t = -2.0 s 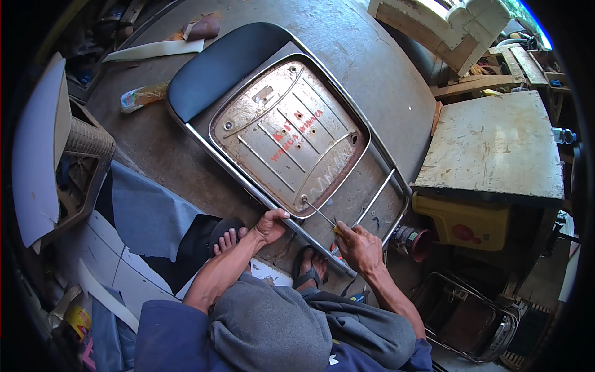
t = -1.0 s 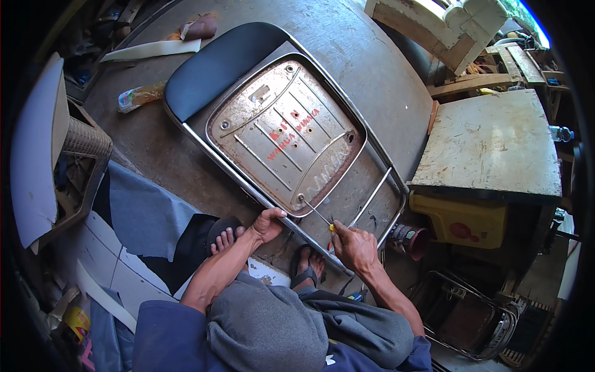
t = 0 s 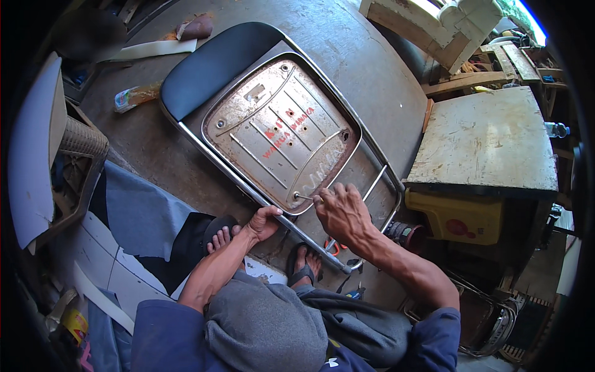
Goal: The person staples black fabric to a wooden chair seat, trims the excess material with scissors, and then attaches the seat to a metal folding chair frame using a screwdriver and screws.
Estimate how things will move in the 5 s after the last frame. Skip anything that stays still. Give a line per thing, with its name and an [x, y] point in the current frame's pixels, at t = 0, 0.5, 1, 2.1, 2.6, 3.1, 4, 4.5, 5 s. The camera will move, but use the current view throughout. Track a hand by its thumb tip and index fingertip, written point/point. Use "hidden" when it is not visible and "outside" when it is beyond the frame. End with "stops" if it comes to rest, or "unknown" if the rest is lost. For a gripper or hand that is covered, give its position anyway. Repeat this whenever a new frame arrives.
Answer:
metal folding chair: [281, 135] [281, 135] [282, 135] [283, 135] [282, 135] [284, 135] [283, 130] [280, 131] [290, 102]
yellow-handled screwdriver: [317, 201] [304, 196] [310, 206] [315, 210] [314, 210] [317, 210] [367, 190] [361, 165] [394, 155]
left hand: [278, 212]/[288, 202] [279, 212]/[287, 205] [280, 213]/[285, 207] [283, 213]/[286, 207] [282, 214]/[285, 209] [279, 215]/[286, 210] [249, 172]/[248, 170] [271, 62]/[261, 75] [252, 20]/[245, 33]
right hand: [320, 209]/[321, 202] [319, 198]/[324, 198] [326, 212]/[331, 207] [337, 217]/[337, 207] [335, 216]/[333, 201] [333, 224]/[331, 205] [342, 208]/[346, 210] [321, 180]/[325, 184] [329, 157]/[332, 163]

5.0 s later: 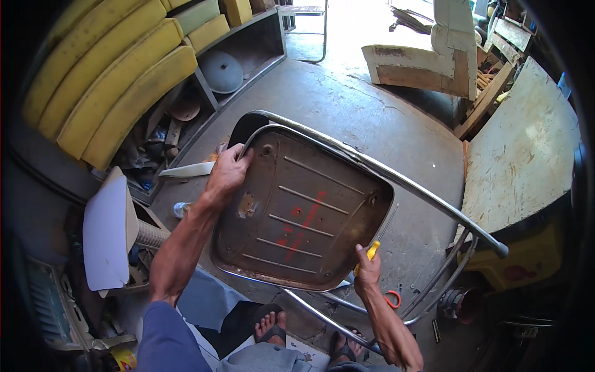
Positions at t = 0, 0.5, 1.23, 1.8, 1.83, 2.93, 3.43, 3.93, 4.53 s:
metal folding chair: [305, 209] [291, 197] [305, 194] [289, 199] [290, 199] [289, 192] [286, 200] [288, 196] [286, 191]
yellow-handled screwdriver: [376, 245] [379, 179] [434, 258] [415, 239] [415, 238] [272, 250] [355, 273] [350, 296] [350, 296]
left hand: [252, 150]/[253, 161] [214, 209]/[210, 197] [216, 252]/[203, 236] [234, 246]/[221, 230] [235, 244]/[222, 227] [234, 233]/[223, 217] [233, 234]/[221, 220] [235, 239]/[218, 223] [236, 234]/[224, 226]
right hand: [358, 246]/[363, 251] [361, 170]/[361, 175] [410, 251]/[415, 249] [408, 234]/[413, 232] [407, 233]/[412, 231] [242, 238]/[242, 230] [343, 263]/[349, 263] [328, 209]/[330, 207] [239, 242]/[240, 234]

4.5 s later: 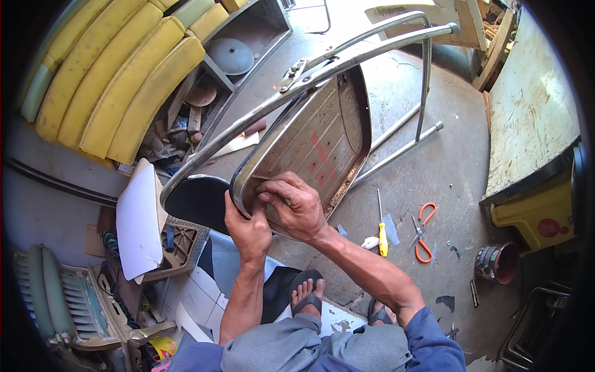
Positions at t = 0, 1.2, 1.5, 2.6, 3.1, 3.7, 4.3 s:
metal folding chair: [307, 144] [304, 153] [300, 153] [307, 153] [306, 157] [309, 158] [313, 154]
yellow-handled screwdriver: [382, 226] [376, 213] [386, 227] [327, 234] [312, 247] [316, 250] [312, 255]
left hand: [262, 192]/[250, 185] [276, 195]/[261, 190] [277, 193]/[263, 189] [275, 198]/[260, 189] [272, 198]/[257, 192] stops
right hand: [265, 198]/[265, 189] [365, 227]/[374, 213] [392, 238]/[394, 223] [353, 248]/[350, 225] [342, 262]/[337, 239] [343, 260]/[346, 243] [331, 269]/[341, 242]

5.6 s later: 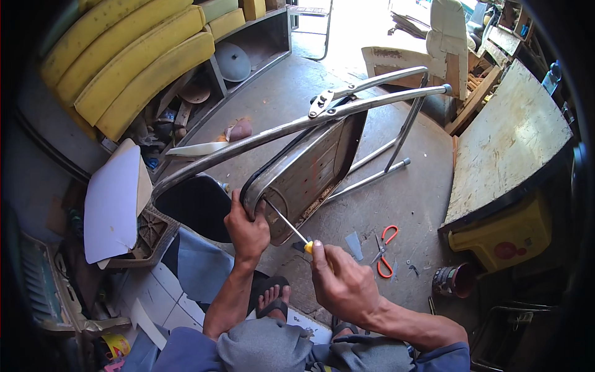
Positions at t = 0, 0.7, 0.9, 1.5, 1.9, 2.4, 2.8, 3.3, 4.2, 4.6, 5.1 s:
metal folding chair: [305, 166] [303, 165] [303, 164] [302, 164] [302, 165] [302, 164] [300, 164] [302, 163] [297, 159] [294, 163] [293, 163]
left hand: [261, 200]/[252, 194] [261, 197]/[252, 189] [260, 198]/[251, 188] [262, 200]/[252, 188] [263, 204]/[252, 192] [263, 201]/[254, 194] [261, 202]/[254, 190] [259, 206]/[255, 192] [256, 204]/[252, 186] [256, 206]/[252, 190] [255, 210]/[251, 195]
right hand: [320, 270]/[316, 242] [322, 262]/[318, 247] [319, 256]/[322, 236] [319, 255]/[315, 250] [325, 257]/[323, 243] [316, 258]/[311, 251] [314, 259]/[318, 243] [320, 258]/[324, 231] [319, 245]/[318, 238] [316, 252]/[319, 234] [319, 256]/[319, 235]

